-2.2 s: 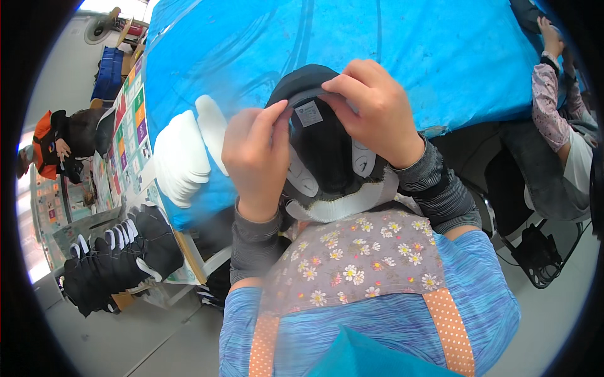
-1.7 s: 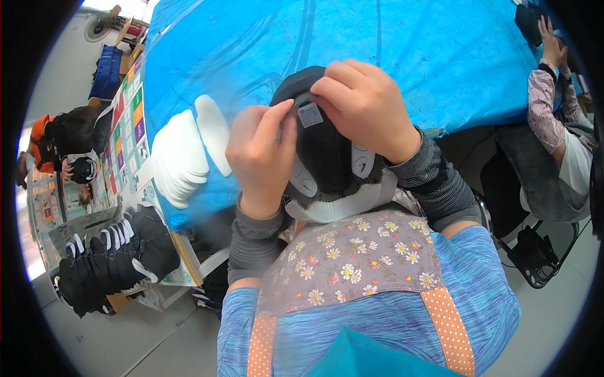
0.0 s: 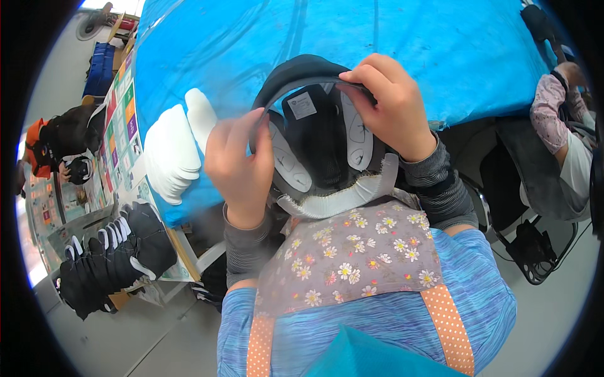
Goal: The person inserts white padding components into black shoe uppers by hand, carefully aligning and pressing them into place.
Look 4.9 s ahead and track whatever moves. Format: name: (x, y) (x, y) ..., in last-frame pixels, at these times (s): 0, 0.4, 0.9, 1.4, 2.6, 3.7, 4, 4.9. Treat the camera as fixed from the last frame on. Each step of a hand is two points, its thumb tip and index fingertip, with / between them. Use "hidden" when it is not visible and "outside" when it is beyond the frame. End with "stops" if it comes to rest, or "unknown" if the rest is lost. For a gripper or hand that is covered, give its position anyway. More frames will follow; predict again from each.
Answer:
black shoe upper: (323, 139) (321, 141) (302, 145) (138, 238) (124, 359) (140, 262) (137, 259) (148, 243)
left hand: (262, 121)/(259, 114) (275, 124)/(257, 108) (273, 118)/(261, 99) (215, 158)/(150, 138) (146, 250)/(133, 243) (145, 257)/(146, 248) (144, 282)/(142, 266) (142, 256)/(147, 249)
right hand: (346, 88)/(351, 79) (343, 92)/(349, 73) (347, 84)/(367, 88) (212, 144)/(239, 128) (72, 242)/(64, 240) (144, 282)/(139, 278) (152, 276)/(149, 277) (151, 260)/(139, 225)

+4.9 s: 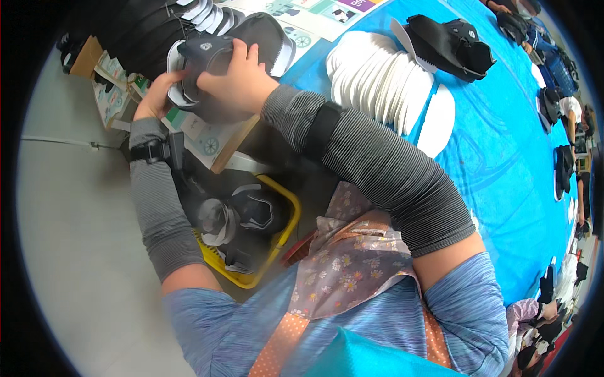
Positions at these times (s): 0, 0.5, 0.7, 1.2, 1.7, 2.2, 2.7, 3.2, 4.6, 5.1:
black shoe upper: (445, 47) (445, 47) (445, 47) (445, 47) (461, 50) (492, 54) (513, 194) (487, 213) (516, 229) (516, 229)
white padding piece: (437, 121) (437, 121) (437, 121) (437, 121) (437, 121) (437, 121) (437, 121) (440, 124) (494, 240) (501, 239)
left hand: (187, 65)/(197, 67) (186, 62)/(186, 71) (172, 72)/(170, 62) (275, 49)/(247, 37) (431, 63)/(438, 45) (472, 18)/(468, 15) (479, 194)/(486, 184) (426, 147)/(427, 113) (482, 257)/(504, 181) (476, 266)/(507, 222)
right hand: (202, 84)/(239, 43) (195, 67)/(236, 45) (249, 138)/(260, 89) (457, 217)/(455, 215) (477, 234)/(476, 232) (474, 234)/(475, 228) (490, 226)/(504, 217) (496, 236)/(502, 223) (481, 260)/(479, 250) (479, 268)/(512, 221)

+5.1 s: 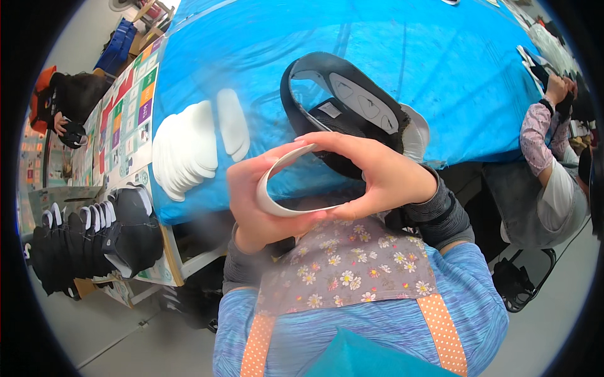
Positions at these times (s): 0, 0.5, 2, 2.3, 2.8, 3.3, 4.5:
black shoe upper: (351, 113) (351, 113) (359, 144) (359, 144) (358, 143) (358, 144) (351, 149)
white padding piece: (265, 193) (319, 102) (292, 119) (292, 118) (291, 114) (290, 117) (282, 135)
left hand: (326, 213)/(279, 156) (269, 96)/(257, 59) (278, 107)/(292, 88) (277, 108)/(293, 87) (257, 112)/(284, 87) (268, 111)/(290, 90) (287, 117)/(282, 104)
right hand: (328, 213)/(304, 134) (357, 151)/(373, 85) (317, 155)/(341, 114) (315, 156)/(341, 109) (313, 157)/(339, 108) (315, 157)/(337, 114) (304, 168)/(322, 112)

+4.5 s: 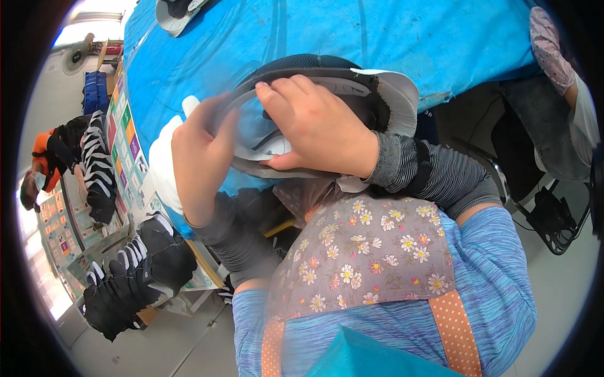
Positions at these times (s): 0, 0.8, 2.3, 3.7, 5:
black shoe upper: (319, 117) (319, 117) (316, 102) (310, 115) (311, 136)
left hand: (233, 112)/(227, 99) (227, 101)/(220, 107) (195, 109)/(224, 69) (288, 135)/(213, 108) (245, 116)/(233, 96)
right hand: (275, 155)/(262, 92) (269, 156)/(268, 95) (269, 143)/(246, 130) (284, 73)/(272, 62) (254, 59)/(257, 55)

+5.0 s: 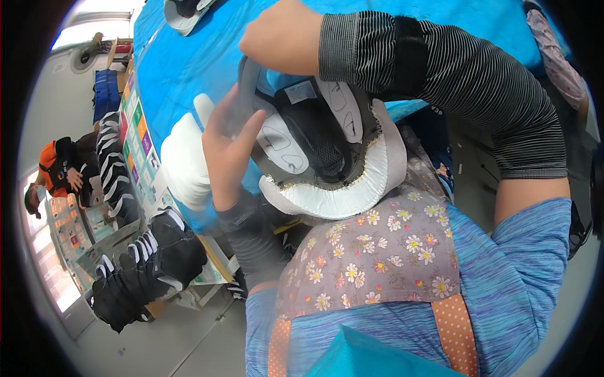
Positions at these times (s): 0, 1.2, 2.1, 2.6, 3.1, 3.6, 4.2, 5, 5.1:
left hand: (255, 112)/(244, 92) (252, 74)/(245, 71) (254, 76)/(248, 72) (250, 96)/(240, 92) (245, 109)/(235, 111) (251, 117)/(236, 114) (247, 113)/(237, 112) (267, 103)/(259, 94) (267, 103)/(259, 94)
right hand: (264, 55)/(266, 52) (266, 59)/(270, 52) (283, 60)/(269, 60) (288, 67)/(273, 62) (284, 69)/(276, 64) (282, 70)/(277, 68) (283, 71)/(279, 69) (305, 62)/(307, 52) (310, 59)/(313, 49)

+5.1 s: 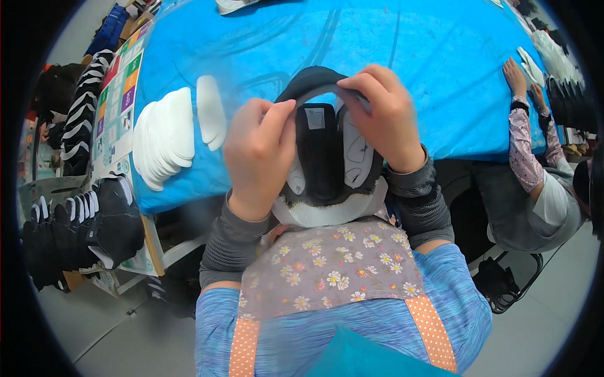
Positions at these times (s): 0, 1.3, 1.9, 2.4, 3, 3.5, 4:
black shoe upper: (325, 151) (323, 153) (323, 151) (322, 150) (318, 147) (307, 142) (293, 104)
left hand: (288, 114)/(288, 103) (277, 118)/(276, 110) (274, 119)/(273, 111) (273, 118)/(268, 113) (279, 126)/(262, 114) (282, 110)/(275, 122) (277, 96)/(281, 116)
right hand: (340, 94)/(348, 89) (354, 102)/(360, 98) (359, 108)/(366, 103) (357, 107)/(365, 104) (351, 109)/(359, 92) (316, 103)/(338, 114) (280, 103)/(308, 117)

